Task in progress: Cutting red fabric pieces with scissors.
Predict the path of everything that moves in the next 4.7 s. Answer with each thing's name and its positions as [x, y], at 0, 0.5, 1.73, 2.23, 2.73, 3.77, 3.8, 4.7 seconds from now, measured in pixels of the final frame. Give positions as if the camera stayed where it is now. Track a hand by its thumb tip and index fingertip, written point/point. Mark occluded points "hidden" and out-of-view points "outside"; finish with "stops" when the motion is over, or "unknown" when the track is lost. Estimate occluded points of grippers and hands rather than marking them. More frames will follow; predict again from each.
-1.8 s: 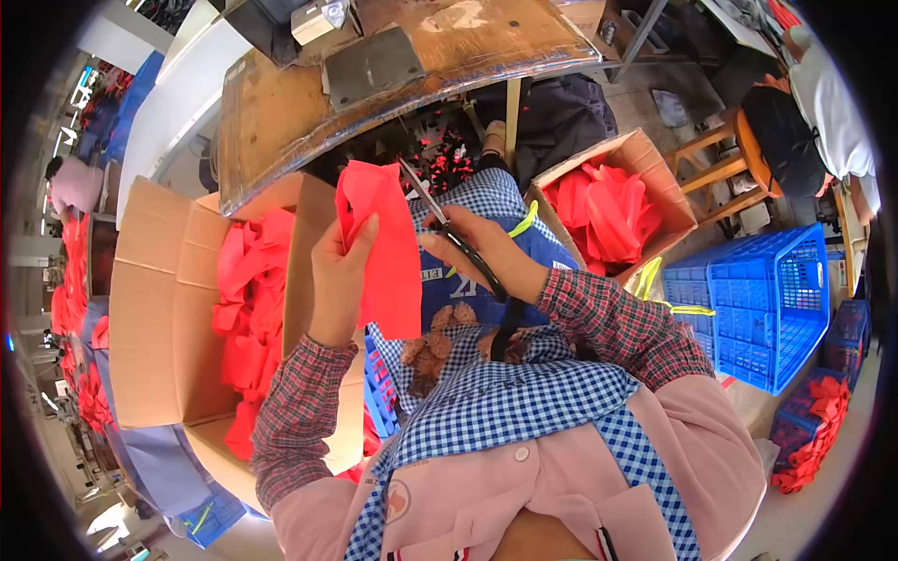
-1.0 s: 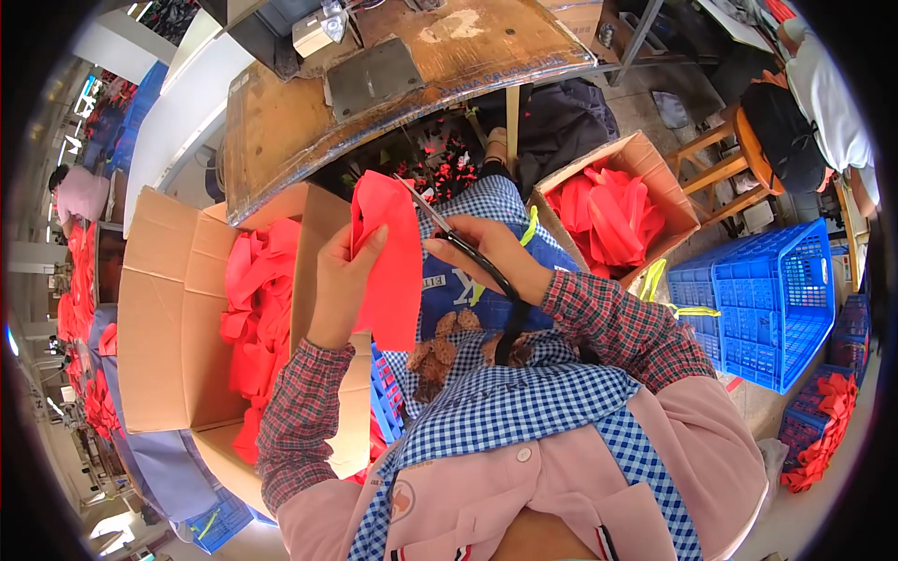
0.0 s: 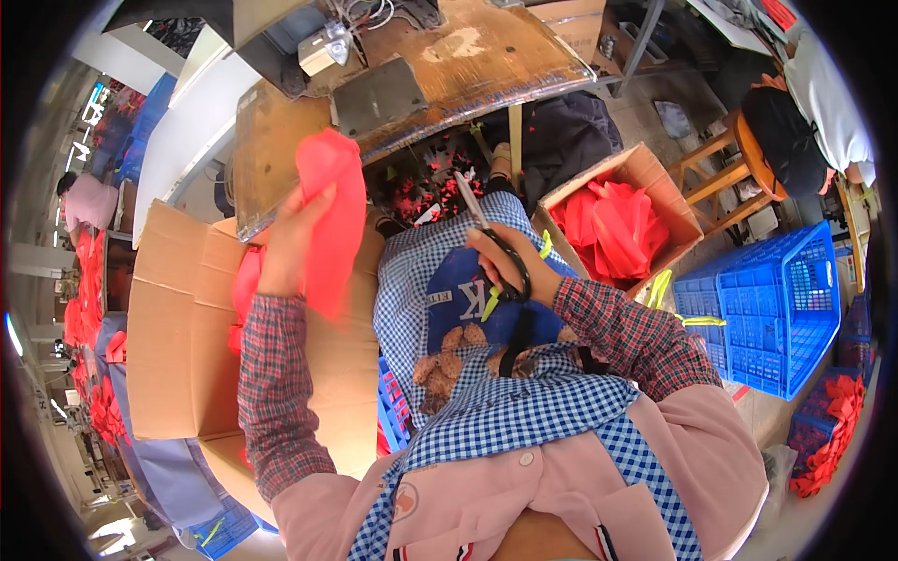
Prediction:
black-handled scissors: [488, 233] [505, 235] [515, 274] [515, 232] [517, 226] [409, 272] [410, 271] [414, 295]
red fabric piece: [333, 222] [300, 124] [541, 179] hidden hidden hidden hidden hidden
left hand: [329, 187]/[338, 175] [303, 94]/[310, 88] [527, 120]/[530, 87] [256, 294]/[250, 286] [309, 322]/[297, 321] [375, 241]/[396, 233] [376, 241]/[397, 233] [386, 264]/[408, 256]
right hand: [474, 232]/[471, 252] [494, 228]/[487, 247] [490, 235]/[483, 251] [501, 227]/[493, 239] [503, 227]/[498, 237] [600, 257]/[599, 260] [606, 266]/[606, 269] [574, 297]/[575, 300]

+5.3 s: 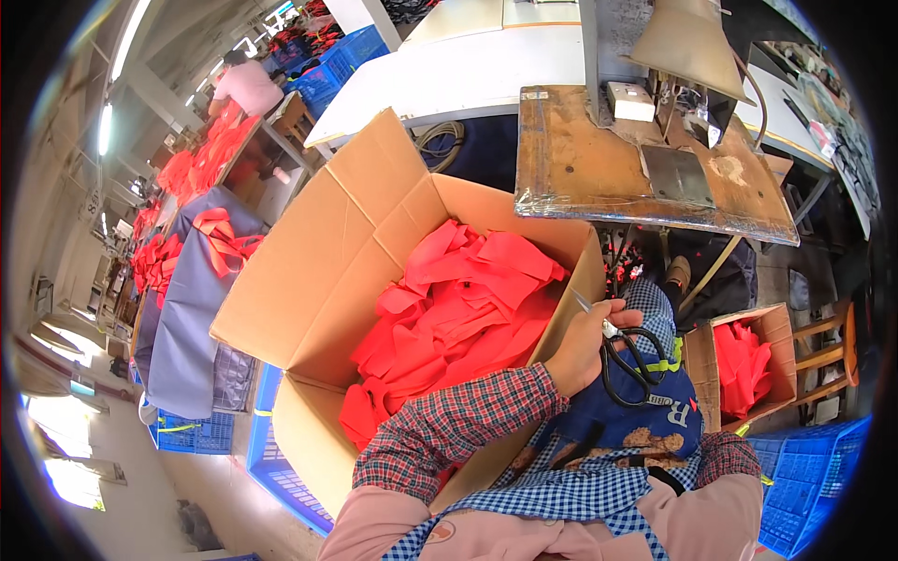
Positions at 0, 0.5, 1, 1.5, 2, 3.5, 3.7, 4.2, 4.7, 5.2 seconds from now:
black-handled scissors: [616, 342] [606, 339] [553, 342] [569, 333] [590, 343] [670, 274] [687, 290] [649, 310] [670, 295] [660, 336]
red fabric piece: hidden hidden hidden hidden hidden hidden [385, 340] [577, 286] [610, 371] [614, 338]
left hand: [605, 302]/[621, 304] [599, 298]/[614, 305] [553, 297]/[561, 304] [568, 292]/[575, 301] [588, 300]/[591, 310] [417, 355]/[406, 347] [376, 307]/[365, 306] [490, 275]/[491, 250] [622, 362]/[608, 320] [620, 314]/[612, 288]
right hand: [672, 409]/[670, 414] [658, 408]/[658, 413] [702, 389]/[703, 383] [665, 388]/[685, 371] [718, 332]/[725, 322] [663, 291]/[674, 269] [674, 311]/[686, 287] [644, 304]/[624, 308] [651, 310]/[651, 282] [648, 346]/[643, 331]

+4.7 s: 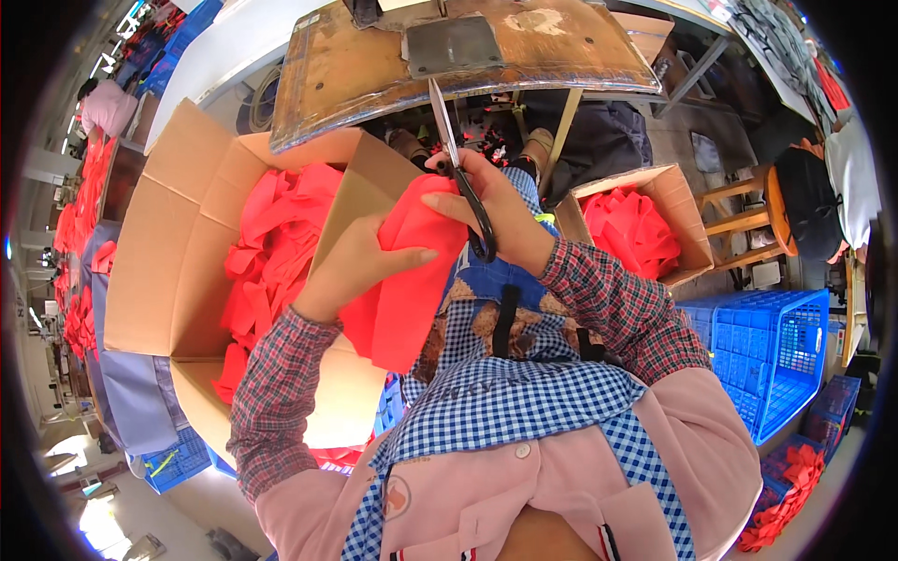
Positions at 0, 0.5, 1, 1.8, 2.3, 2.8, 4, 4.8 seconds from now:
black-handled scissors: [459, 174] [470, 221] [467, 217] [485, 217] [512, 212] [521, 218] [519, 219] [530, 220]
red fabric piece: [411, 273] [403, 237] [413, 237] [417, 241] [409, 207] [374, 68] [681, 187] hidden
left hand: [422, 261]/[408, 218] [403, 210]/[396, 185] [416, 207]/[415, 191] [428, 217]/[428, 207] [418, 179]/[421, 171] [385, 40]/[387, 34] [585, 83]/[581, 53] [294, 285]/[285, 293]
right hand: [432, 198]/[433, 166] [450, 236]/[454, 219] [446, 227]/[449, 215] [465, 224]/[462, 217] [490, 208]/[489, 235] [513, 205]/[499, 225] [507, 209]/[495, 222] [523, 202]/[510, 208]

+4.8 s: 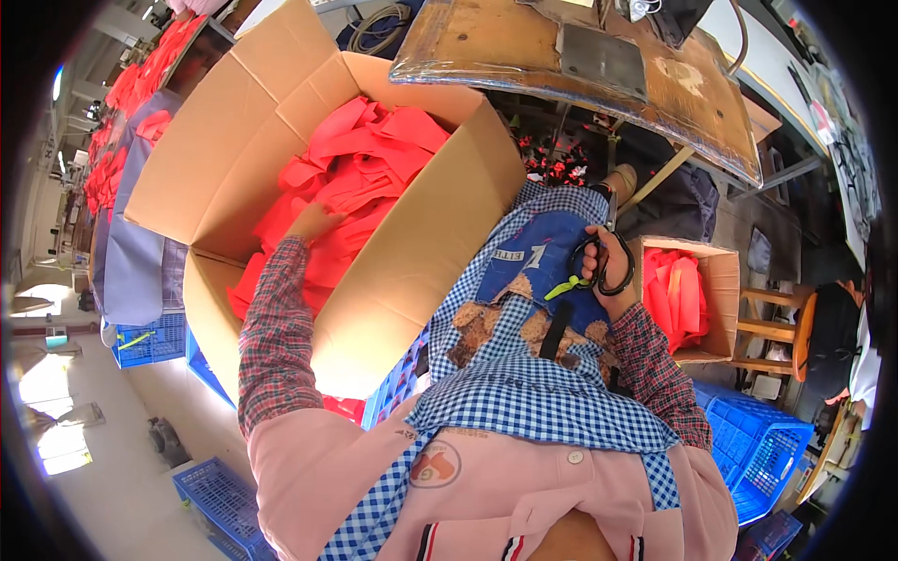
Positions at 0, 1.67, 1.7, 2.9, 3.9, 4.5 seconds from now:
black-handled scissors: [603, 248] [609, 197] [612, 197] [579, 232] [585, 250] [641, 254]
red fabric piece: hidden [530, 228] [529, 228] [524, 229] [522, 228] [607, 184]
left hand: [344, 217]/[331, 222] [537, 183]/[530, 155] [537, 185]/[528, 156] [544, 206]/[545, 194] [546, 217]/[547, 211] [607, 152]/[609, 134]
right hand: [604, 230]/[589, 230] [572, 198]/[573, 171] [574, 196]/[578, 170] [561, 235]/[555, 215] [569, 248]/[566, 250] [637, 237]/[620, 239]

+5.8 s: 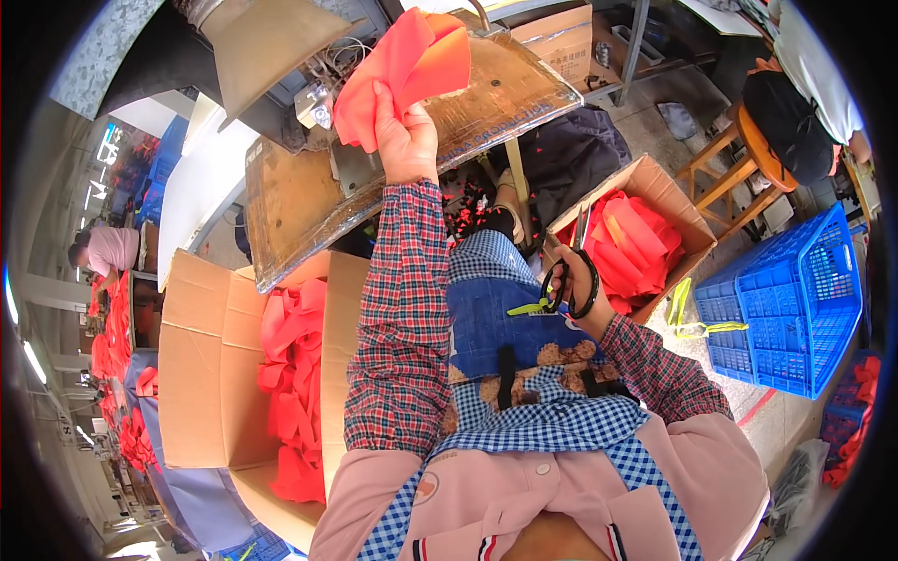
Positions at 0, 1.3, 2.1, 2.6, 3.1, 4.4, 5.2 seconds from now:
black-handled scissors: [574, 259] [578, 274] [558, 265] [478, 280] [486, 269] [475, 256] [479, 292]
red fabric piece: hidden hidden hidden [400, 332] [465, 333] [468, 330] [431, 325]
left hand: [368, 86]/[376, 76] [312, 284]/[318, 272] [291, 351]/[290, 356] [349, 381]/[342, 379] [454, 326]/[446, 294] [494, 339]/[425, 281] [416, 297]/[417, 282]
right hand: [565, 249]/[554, 253] [567, 263]/[559, 266] [545, 260]/[539, 260] [455, 276]/[444, 280] [461, 295]/[453, 265] [455, 268]/[450, 242] [461, 313]/[464, 285]

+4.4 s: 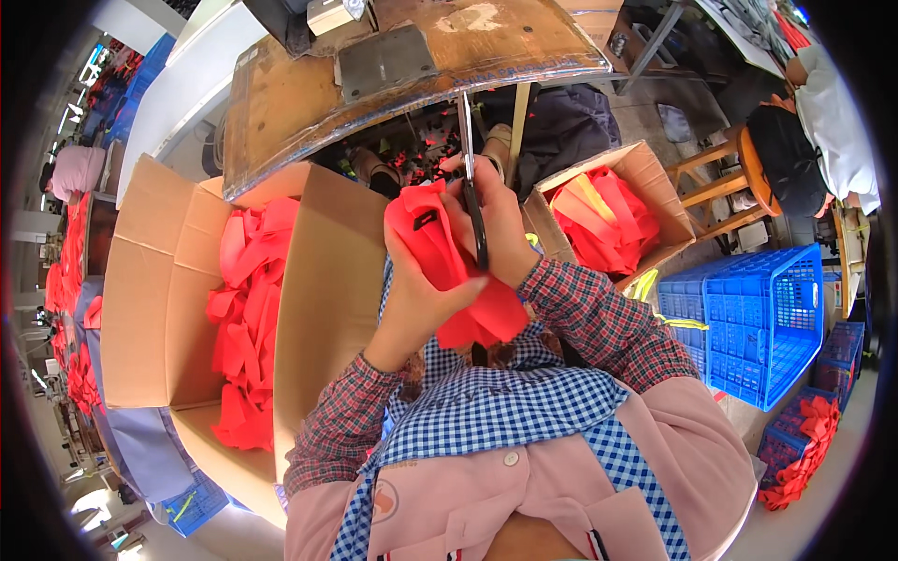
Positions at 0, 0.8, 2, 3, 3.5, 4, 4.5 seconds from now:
black-handled scissors: [471, 189] [468, 229] [474, 236] [537, 215] [576, 215] [571, 210] [566, 211]
red fabric piece: [452, 266] [410, 256] [404, 272] [448, 173] [468, 22] [450, 3] [455, 3]
left hand: [480, 279]/[412, 207] [399, 222]/[401, 209] [409, 236]/[409, 221] [427, 150]/[429, 133] [420, 15]/[430, 10] [394, 3]/outside outside
right hand: [447, 198]/[448, 170] [447, 246]/[451, 220] [454, 253]/[457, 244] [521, 208]/[518, 220] [569, 202]/[555, 215] [562, 198]/[552, 209] [558, 200]/[546, 212]

